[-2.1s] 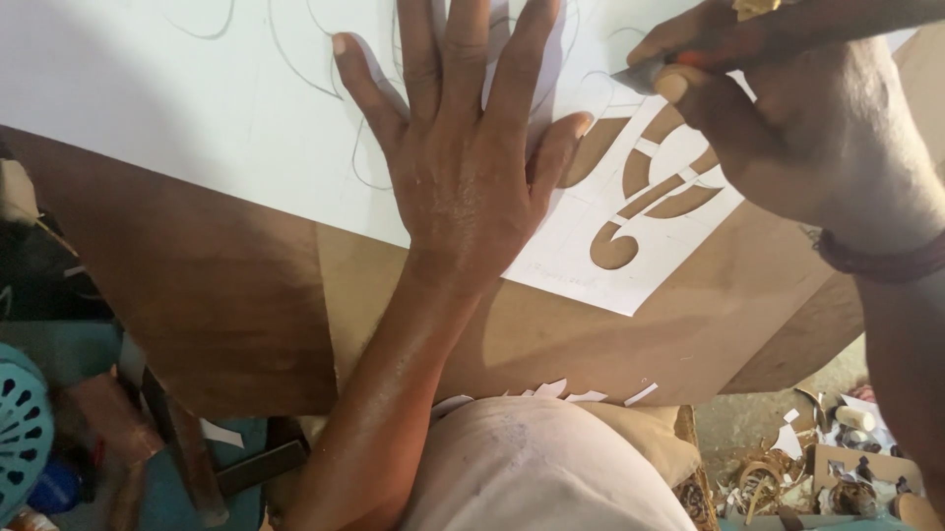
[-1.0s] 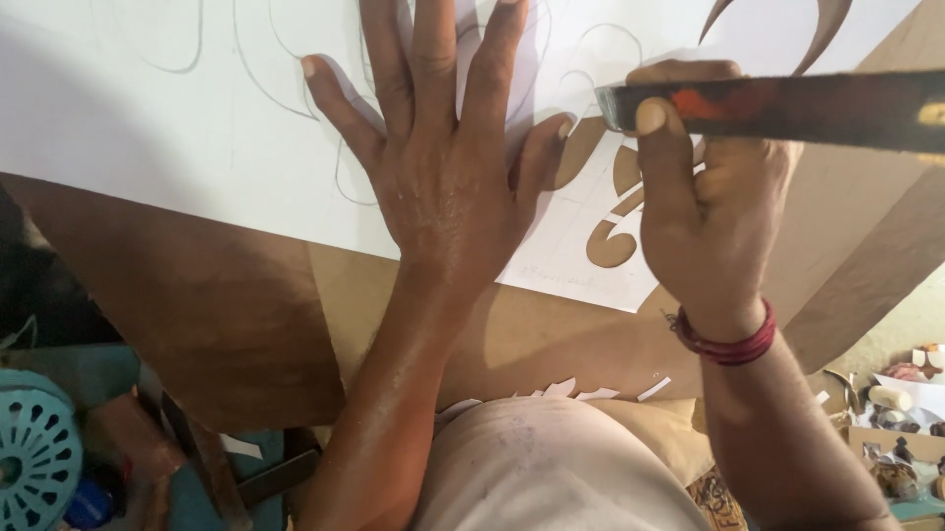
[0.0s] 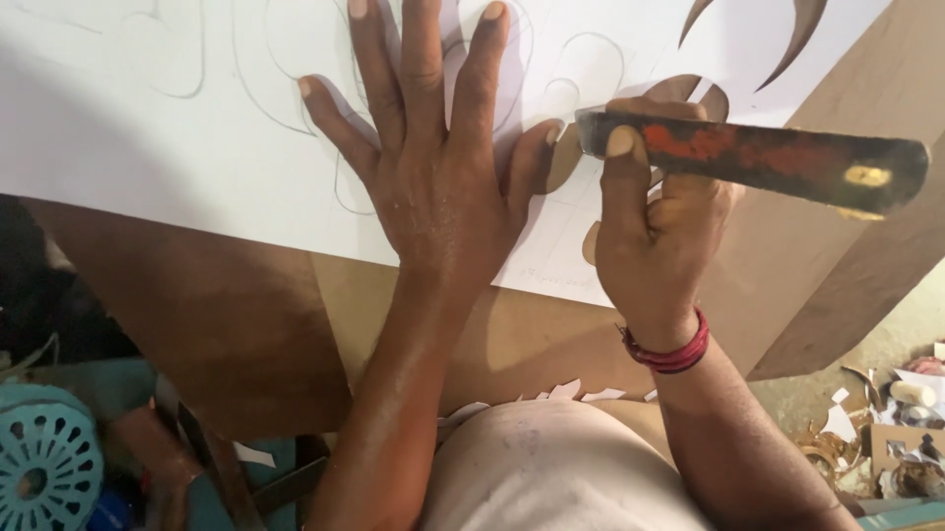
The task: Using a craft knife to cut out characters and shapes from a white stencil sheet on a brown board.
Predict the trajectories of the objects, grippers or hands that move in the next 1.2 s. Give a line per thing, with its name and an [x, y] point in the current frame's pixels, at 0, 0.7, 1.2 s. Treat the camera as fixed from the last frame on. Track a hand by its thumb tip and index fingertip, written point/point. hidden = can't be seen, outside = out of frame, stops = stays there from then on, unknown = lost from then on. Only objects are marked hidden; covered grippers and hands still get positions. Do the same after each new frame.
flat metal craft knife: [753, 153] [708, 146] [725, 103]
left hand: [548, 120]/[491, 15] [541, 115]/[471, 16] [542, 121]/[459, 21]
right hand: [623, 134]/[611, 131] [608, 122]/[588, 110] [651, 112]/[632, 95]

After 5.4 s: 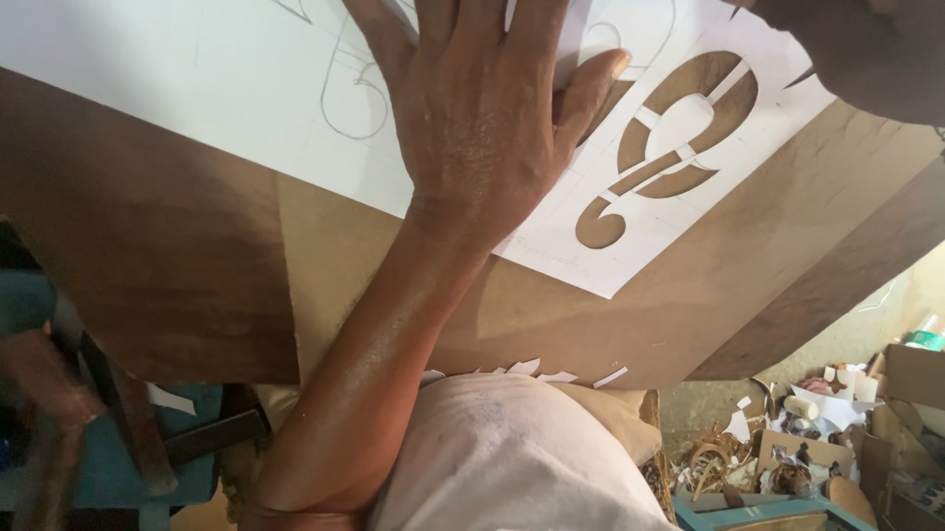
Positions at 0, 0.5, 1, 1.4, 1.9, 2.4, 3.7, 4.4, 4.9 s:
flat metal craft knife: hidden hidden [719, 32] [738, 40] [853, 72] [847, 106] [914, 135] outside outside
cut-out white paper piece: hidden hidden hidden hidden hidden hidden [677, 43] [602, 271] [557, 408]
left hand: [601, 66]/outside [597, 73]/outside [620, 64]/outside [623, 62]/outside [633, 60]/outside [650, 55]/outside [624, 57]/outside [658, 238]/[661, 178] outside/[520, 494]

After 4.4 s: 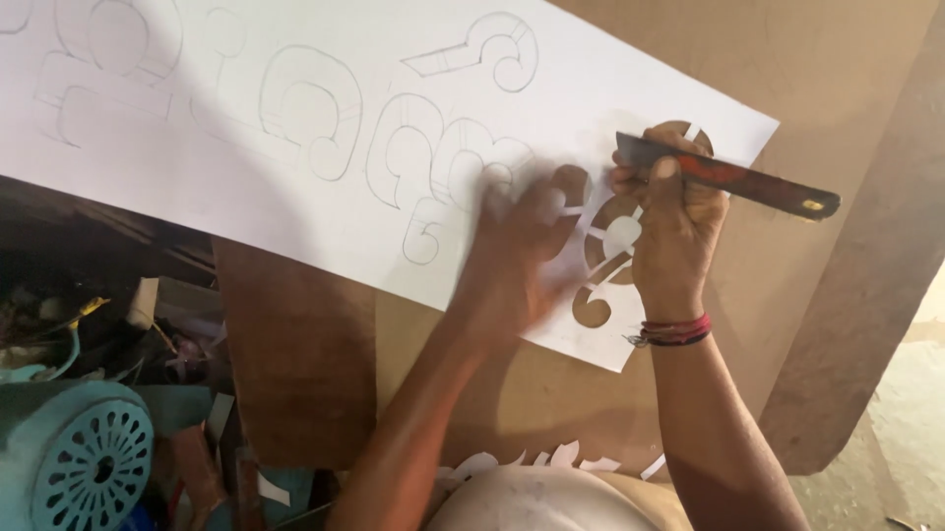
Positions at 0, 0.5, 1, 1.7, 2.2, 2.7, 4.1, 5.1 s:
flat metal craft knife: [727, 176] [735, 180] [718, 188] [718, 212] [652, 296] [612, 312] [616, 334] [651, 374]
white stencil sheet: [362, 140] [362, 140] [362, 140] [362, 140] [386, 152] [389, 164] [405, 161] [498, 137]
cut-out white paper piece: [554, 315] [542, 406] [546, 426] stops
left hand: [580, 274]/[577, 239] outside/[532, 506] [420, 530]/[428, 484] [273, 294]/[252, 247] [386, 263]/[391, 247] [390, 266]/[401, 247] [364, 245]/[355, 229] unknown
right hand: [664, 159]/[648, 142] [674, 161]/[662, 147] [658, 169]/[648, 155] [679, 184]/[670, 149] [613, 241]/[604, 212] [578, 271]/[563, 243] [590, 292]/[578, 260] [637, 324]/[631, 291]

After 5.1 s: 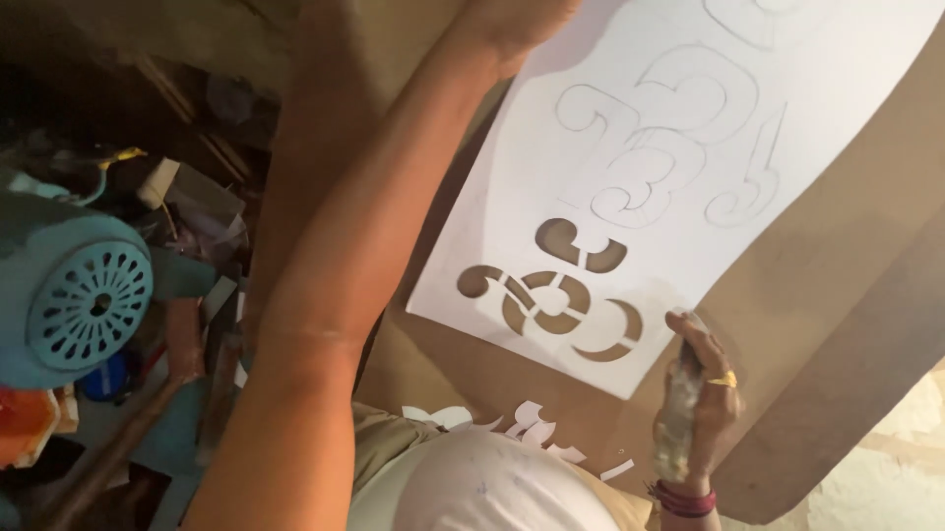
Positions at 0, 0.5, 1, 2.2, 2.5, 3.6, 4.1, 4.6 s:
flat metal craft knife: [681, 406] [614, 374] [611, 366] [598, 384] [594, 390] [611, 328] stops
white stencil sheet: [631, 125] [686, 131] [690, 134] [707, 198] stops
small eraser with red and white sleeve: hidden hidden hidden hidden hidden [523, 241] [548, 241] [578, 229]
right hand: [683, 355]/[686, 322] [645, 355]/[639, 315] [646, 359]/[645, 314] unknown

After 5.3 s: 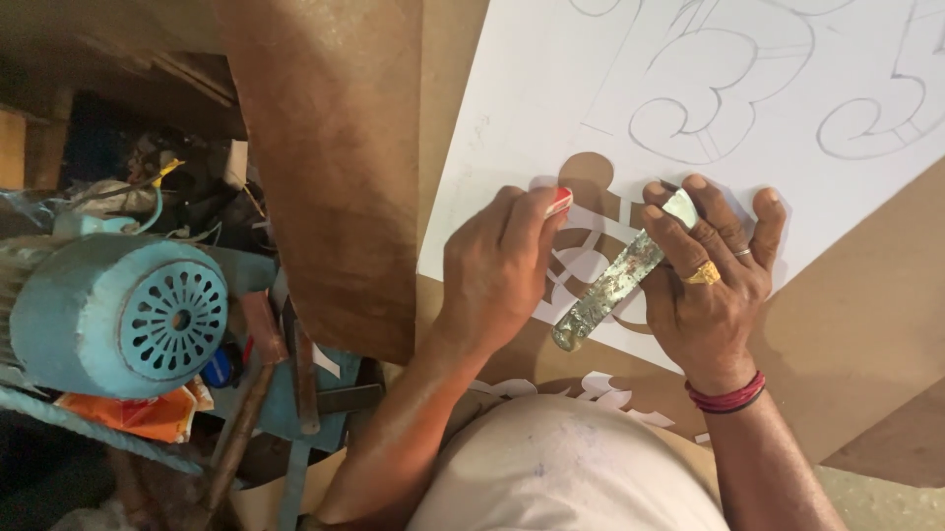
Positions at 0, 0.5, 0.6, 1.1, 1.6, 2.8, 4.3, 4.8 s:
small eraser with red and white sleeve: [557, 202] [562, 154] [558, 168] [594, 171] [603, 148] [548, 167] [555, 197] [381, 240]
left hand: [565, 207]/[557, 194] [564, 165]/[556, 148] [565, 179]/[557, 165] [598, 178]/[593, 158] [609, 162]/[605, 150] [547, 179]/[547, 168] [552, 210]/[549, 201] [393, 243]/[383, 225]

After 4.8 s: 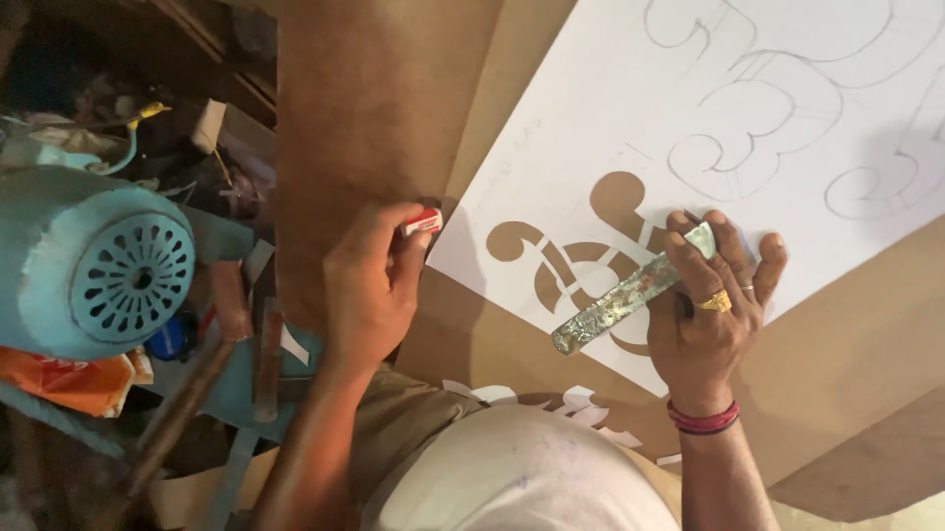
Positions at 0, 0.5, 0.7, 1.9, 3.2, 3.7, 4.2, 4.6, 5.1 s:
flat metal craft knife: [632, 291] [628, 289] [626, 292] [625, 289] hidden hidden [636, 304] [635, 311] [658, 321]
small eraser with red and white sleeve: [422, 223] [537, 201] [596, 190] [621, 159] [303, 340] [296, 339] [265, 347] stops
left hand: [434, 228]/[428, 208] [590, 190]/[601, 168] [570, 206]/[595, 180] [612, 166]/[610, 158] [300, 340]/[285, 344] [289, 345]/[279, 344] [589, 286]/[587, 211] [541, 252]/[509, 157] [569, 229]/[536, 137]

